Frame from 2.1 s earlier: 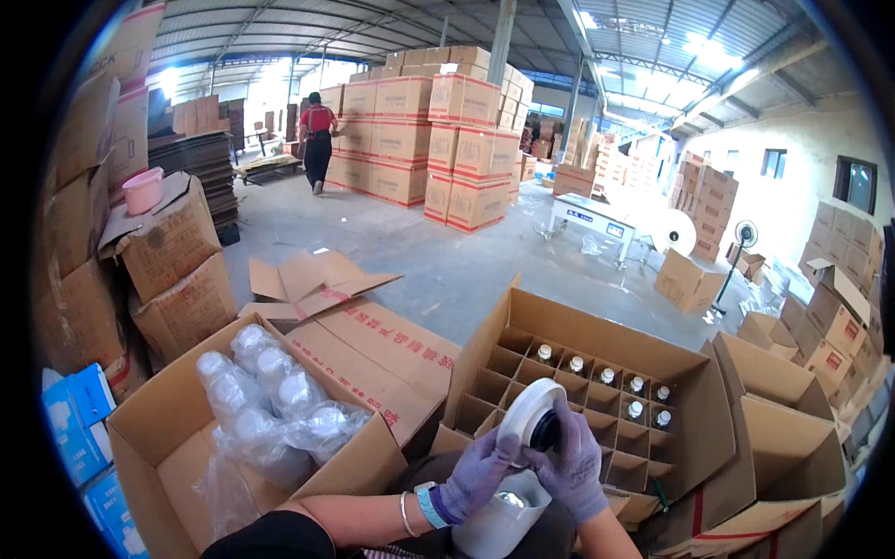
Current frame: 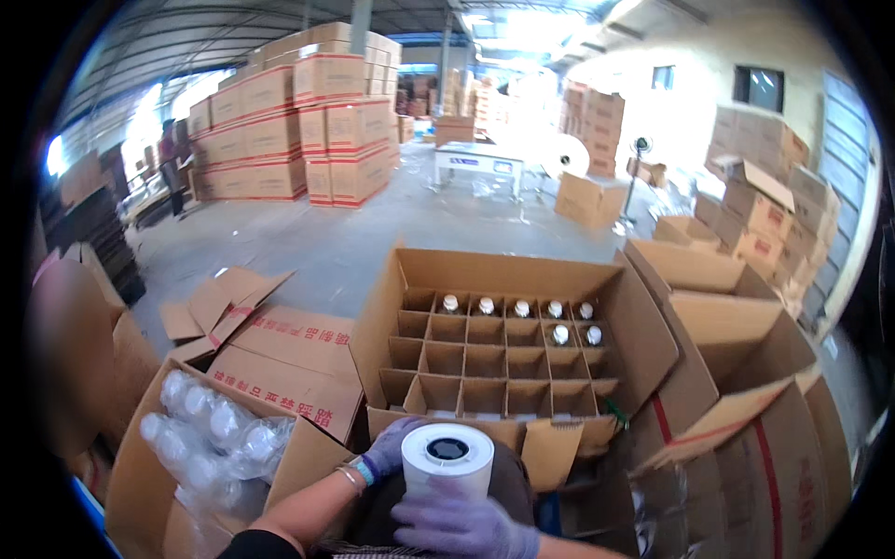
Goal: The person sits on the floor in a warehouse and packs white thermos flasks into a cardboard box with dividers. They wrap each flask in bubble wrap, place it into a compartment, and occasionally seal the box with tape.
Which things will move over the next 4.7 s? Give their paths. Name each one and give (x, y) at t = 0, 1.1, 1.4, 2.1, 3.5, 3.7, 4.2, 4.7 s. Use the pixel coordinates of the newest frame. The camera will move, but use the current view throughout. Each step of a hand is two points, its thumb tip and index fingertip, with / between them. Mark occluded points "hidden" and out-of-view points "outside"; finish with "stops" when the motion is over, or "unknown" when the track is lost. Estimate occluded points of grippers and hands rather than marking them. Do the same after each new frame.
white thermos flask with handle: (447, 478) (468, 524) (434, 546) (430, 488) (436, 515) (446, 527) (457, 516) (464, 531)
white thermos base ring: (447, 449) (498, 480) (472, 541) (437, 446) (439, 483) (456, 510) (476, 486) (483, 517)
green-handled tool: (617, 414) (617, 414) (617, 414) (617, 414) (478, 463) (483, 471) (493, 485) (504, 480)
left hand: (434, 444)/(439, 427) (460, 519)/(455, 482) (412, 545)/(443, 497) (408, 505)/(413, 490) (398, 510)/(408, 492) (407, 517)/(426, 492) (424, 518)/(444, 490) (423, 529)/(447, 494)
right hand: (444, 496)/(426, 466) (478, 526)/(461, 470) outside/(419, 546) (559, 396)/(564, 387) (492, 467)/(475, 466) (517, 501)/(496, 507) (508, 511)/(509, 498) (537, 513)/(509, 520)

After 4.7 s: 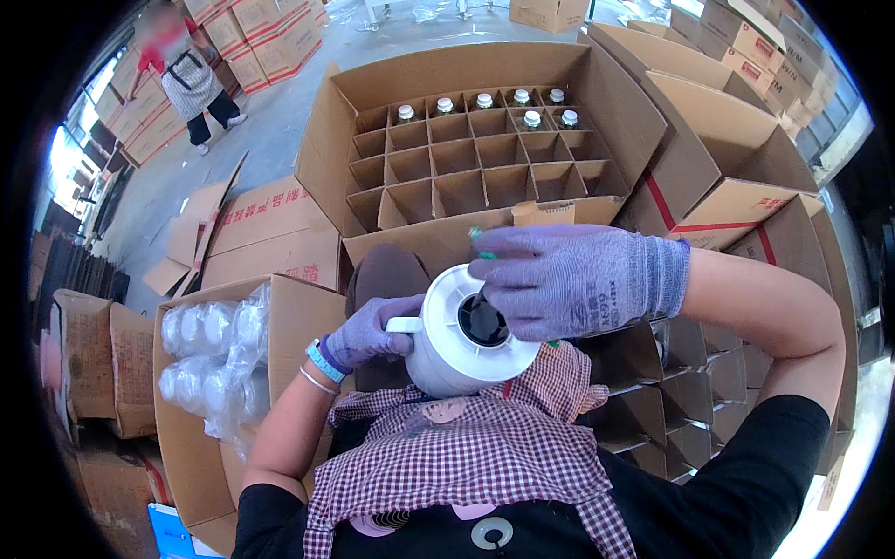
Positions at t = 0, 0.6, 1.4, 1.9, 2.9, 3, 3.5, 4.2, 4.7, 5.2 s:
white thermos flask with handle: (464, 342) (461, 323) (447, 286) stops
white thermos base ring: (481, 321) (468, 286) (436, 234) (438, 221) stops
green-handled tool: (492, 268) (502, 253) (583, 152) (580, 191) (583, 179) (578, 177) (578, 169) (604, 205) stops
clear plastic bag: (231, 436) (231, 436) (231, 436) (239, 447) (257, 469) (240, 460) (138, 244) (365, 110) (398, 123) (413, 171)
left hand: (415, 348)/(438, 303) (420, 340)/(422, 300) (429, 309)/(412, 284) (214, 75)/(167, 24) (210, 414)/(209, 420) (196, 401)/(197, 406) (65, 281)/(68, 238) (253, 45)/(273, 31) (367, 116)/(306, 92) (361, 209)/(369, 204)
right hand: (537, 303)/(506, 315) (508, 264)/(494, 244) (572, 162)/(578, 166) (571, 195)/(582, 195) (580, 184)/(589, 179) (572, 183)/(582, 175) (570, 176)/(578, 176) (507, 183)/(524, 133) (430, 117)/(429, 117) (466, 202)/(469, 187)

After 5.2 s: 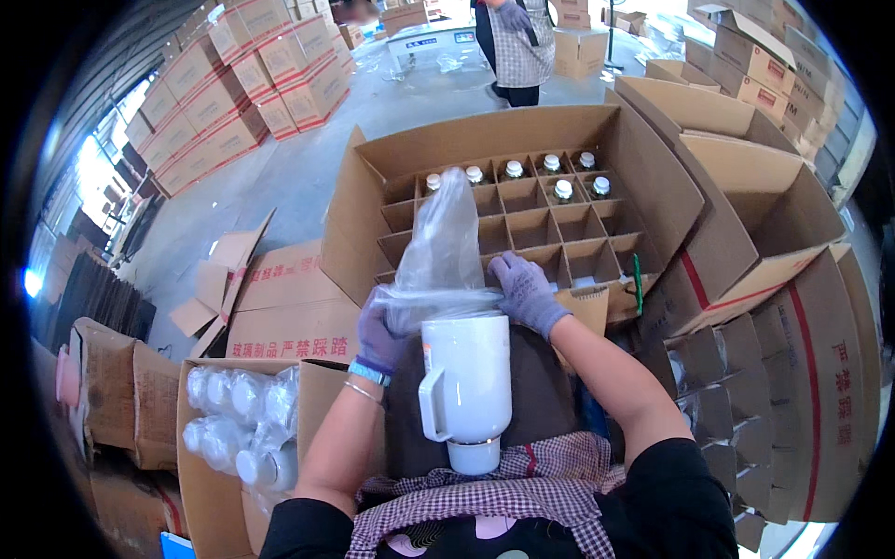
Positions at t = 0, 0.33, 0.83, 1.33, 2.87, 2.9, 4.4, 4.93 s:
white thermos flask with handle: (467, 389) (459, 403) (593, 361) (717, 496) hidden hidden hidden hidden
white thermos base ring: (464, 320) (464, 353) hidden hidden hidden hidden hidden hidden
clear plastic bag: (442, 259) (474, 353) (627, 373) (707, 490) hidden hidden hidden hidden
white thermos flask with handle: hidden hidden hidden hidden (280, 467) (279, 468) (391, 393) (370, 341)
white thermos cup lid: hidden hidden hidden hidden (250, 459) (250, 459) (491, 420) (567, 248)
left hand: (390, 296)/(397, 290) (390, 403)/(404, 391) (546, 427)/(550, 410) (579, 448)/(602, 422) (243, 455)/(222, 448) (245, 455)/(220, 448) (315, 360)/(344, 349) (293, 391)/(286, 359)
right hand: (497, 288)/(500, 272) (509, 426)/(513, 410) (566, 445)/(634, 410) (709, 510)/(735, 513) (453, 417)/(438, 393) (450, 419)/(435, 395) (496, 434)/(507, 385) (481, 293)/(479, 276)

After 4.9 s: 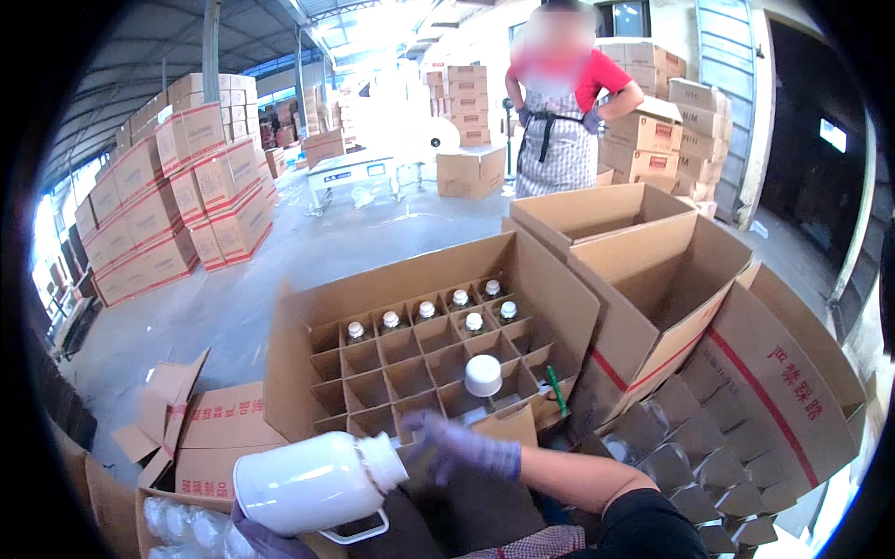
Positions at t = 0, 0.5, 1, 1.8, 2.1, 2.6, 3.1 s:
white thermos flask with handle: (315, 485) (377, 503) (505, 471) (583, 415) (542, 346) (438, 511) (400, 536)
white thermos base ring: hidden hidden (355, 388) (365, 419) (369, 429) stops
silver glass thermos liner: (474, 324) (474, 324) (474, 324) (463, 325) (437, 289) hidden hidden
left hand: (254, 531)/(240, 502) (286, 521)/(296, 495) (362, 410)/(352, 394) (468, 334)/(450, 319) (418, 300)/(397, 268) (366, 541)/(323, 479) outside/(343, 536)
right hand: (406, 433)/(401, 417) (449, 505)/(443, 445) (576, 502)/(588, 459) (623, 447)/(647, 422) (592, 378)/(601, 359) (508, 457)/(491, 410) (448, 485)/(450, 480)

